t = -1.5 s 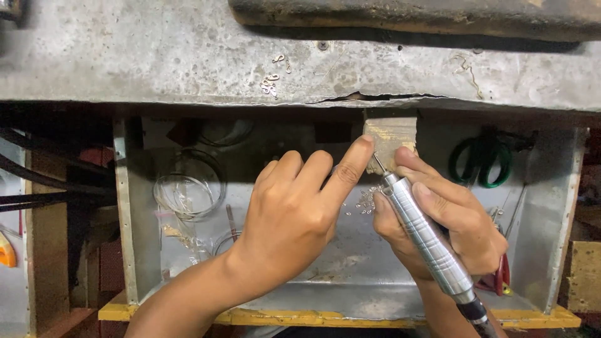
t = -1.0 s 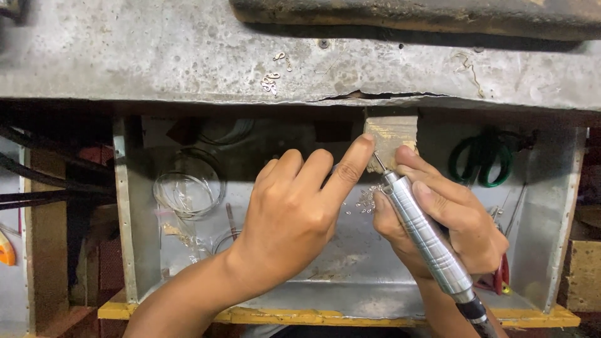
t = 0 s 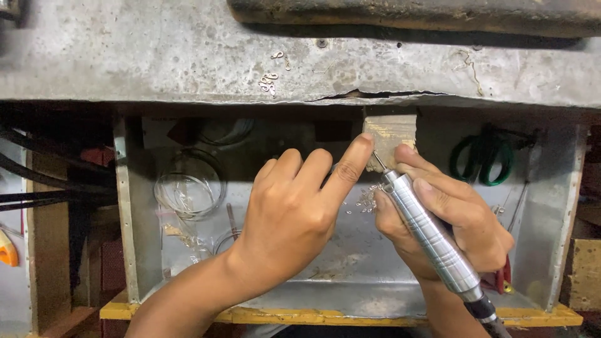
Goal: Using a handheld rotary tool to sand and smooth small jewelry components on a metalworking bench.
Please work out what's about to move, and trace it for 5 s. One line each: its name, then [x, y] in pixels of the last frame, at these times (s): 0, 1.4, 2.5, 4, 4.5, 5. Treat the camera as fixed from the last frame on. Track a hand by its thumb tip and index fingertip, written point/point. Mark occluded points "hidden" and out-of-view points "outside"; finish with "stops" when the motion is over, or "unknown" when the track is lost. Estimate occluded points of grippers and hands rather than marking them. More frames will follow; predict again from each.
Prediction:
silver rotary tool handpiece: [433, 237] [445, 233] [450, 237] [435, 255] [450, 256] [479, 265]
dark metal tweezers: hidden hidden [295, 198] [338, 268] [365, 250] hidden
small silver jewelry component: hidden hidden hidden [361, 216] [373, 222] [368, 170]
left hand: [323, 164]/[366, 136] [324, 171]/[365, 133] [296, 216]/[291, 221] [337, 267]/[346, 227] [341, 247]/[367, 234] [346, 205]/[360, 162]
right hand: [376, 188]/[417, 189] [383, 193]/[429, 186] [401, 210]/[433, 191] [372, 222]/[373, 218] [382, 231]/[381, 225] [428, 254]/[457, 220]

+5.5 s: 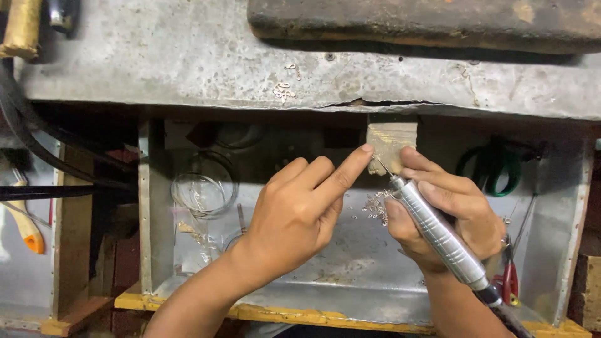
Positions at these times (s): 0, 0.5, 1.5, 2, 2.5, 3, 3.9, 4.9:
left hand: [334, 184]/[368, 149] [331, 179]/[367, 150] [331, 178]/[368, 151] [332, 178]/[369, 151] [333, 181]/[370, 150] [331, 179]/[370, 152] [331, 180]/[370, 151] [289, 100]/[294, 61]
right hand: [383, 202]/[424, 190] [379, 205]/[416, 192] [385, 203]/[416, 189] [384, 201]/[419, 191] [384, 203]/[418, 190] [384, 201]/[419, 191] [383, 201]/[421, 191] [396, 193]/[425, 197]

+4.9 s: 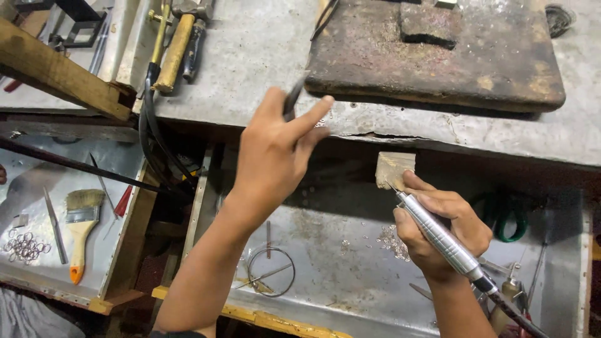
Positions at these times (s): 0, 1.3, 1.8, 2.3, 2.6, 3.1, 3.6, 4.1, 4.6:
silver rotary tool handpiece: [439, 235] [460, 254] [431, 251] [427, 263] [439, 267] [440, 268] [443, 268] [453, 277] [428, 232]
dark metal tweezers: [291, 100] [358, 209] [344, 197] [343, 212] [365, 266] [370, 271] hidden hidden hidden
small silver jewelry component: hidden hidden hidden hidden hidden [401, 238] [400, 236] [385, 192] [385, 174]
left hand: [325, 128]/[332, 102] [344, 224]/[346, 228] [362, 216]/[360, 221] [359, 227]/[369, 198] [372, 262]/[370, 220] [376, 262]/[390, 234] [368, 259]/[394, 233] [370, 216]/[378, 185] [357, 190]/[379, 165]
right hand: [398, 202]/[418, 203] [422, 225]/[434, 224] [385, 224]/[388, 230] [383, 232]/[389, 233] [401, 234]/[406, 237] [401, 242]/[411, 241] [399, 239]/[407, 239] [429, 258]/[437, 251] [387, 210]/[416, 196]

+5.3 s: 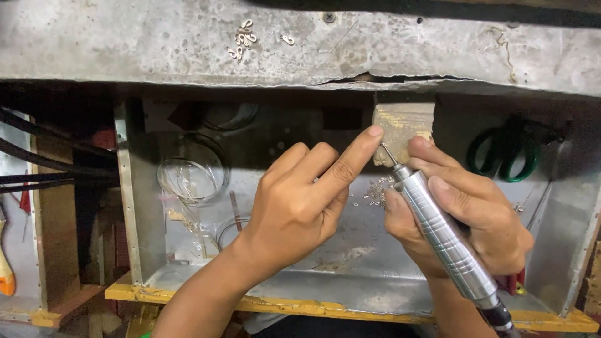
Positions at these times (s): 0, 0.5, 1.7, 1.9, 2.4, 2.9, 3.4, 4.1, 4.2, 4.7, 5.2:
silver rotary tool handpiece: [443, 236] [442, 235] [447, 236] [446, 237] [445, 237] [449, 237] [455, 237] [459, 238] [460, 243] [465, 251] [432, 255]
dark metal tweezers: hidden hidden hidden hidden hidden hidden hidden [182, 155] [197, 125] [316, 190] [310, 183]
small silver jewelry component: hidden hidden hidden hidden hidden hidden [381, 141] [260, 39] stops
left hand: [335, 162]/[373, 132] [336, 162]/[373, 135] [331, 160]/[375, 134] [330, 160]/[375, 133] [335, 160]/[376, 134] [338, 161]/[375, 133] [337, 163]/[374, 134] [206, 150]/[154, 28] [235, 173]/[223, 115] [309, 206]/[318, 207] [324, 202]/[319, 204]
right hand: [388, 204]/[433, 177] [389, 192]/[437, 186] [388, 190]/[436, 190] [387, 188]/[436, 189] [385, 185]/[431, 188] [383, 189]/[435, 188] [385, 186]/[440, 185] [403, 175]/[438, 195] [395, 198]/[441, 194] [416, 221]/[444, 209] [376, 212]/[377, 226]

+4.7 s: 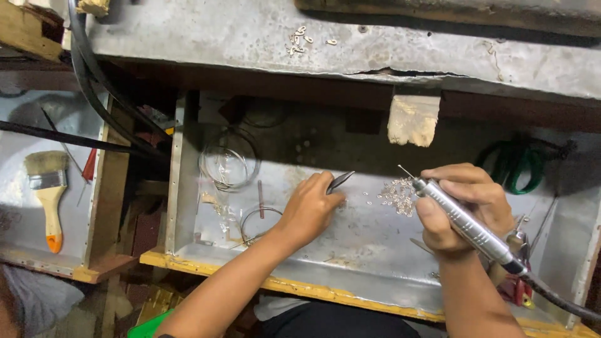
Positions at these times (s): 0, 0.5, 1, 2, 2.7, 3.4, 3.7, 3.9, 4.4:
silver rotary tool handpiece: [465, 222] [436, 222] [416, 237] [457, 235] [474, 228] [456, 199] stops
dark metal tweezers: [335, 184] [332, 174] [329, 179] [370, 240] hidden hidden hidden hidden hidden
small silver jewelry component: hidden hidden [366, 208] [409, 197] [403, 133] hidden hidden hidden hidden
left hand: [328, 198]/[336, 199] [343, 192]/[338, 193] [360, 205]/[362, 206] [381, 231]/[407, 193] [377, 163]/[398, 125] [359, 151]/[396, 121] stops
right hand: [424, 196]/[448, 187] [390, 186]/[390, 195] [365, 213]/[369, 207] [407, 200]/[418, 199] [417, 204]/[456, 193] [401, 171]/[440, 160] [405, 165]/[444, 160] [401, 171]/[440, 158] [403, 172]/[443, 160]

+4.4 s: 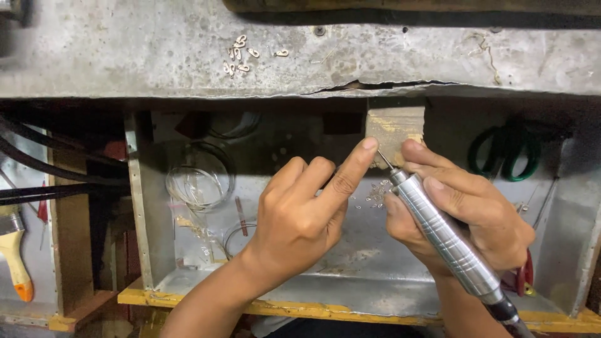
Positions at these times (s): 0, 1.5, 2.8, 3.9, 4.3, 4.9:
silver rotary tool handpiece: [445, 235] [445, 236] [457, 238] [458, 258] [410, 270] [430, 279]
dark metal tweezers: hidden hidden [261, 194] [325, 198] [292, 204] [320, 242]
small silver jewelry component: hidden hidden hidden hidden [333, 234] [374, 240]
left hand: [328, 174]/[367, 144] [333, 175]/[370, 146] [286, 159]/[282, 104] [315, 211]/[312, 224] [325, 226]/[326, 236] [353, 246]/[352, 212]
right hand: [382, 198]/[426, 188] [378, 185]/[425, 191] [391, 185]/[433, 190] [408, 228]/[432, 217] [352, 238]/[350, 247] [371, 251]/[375, 245]

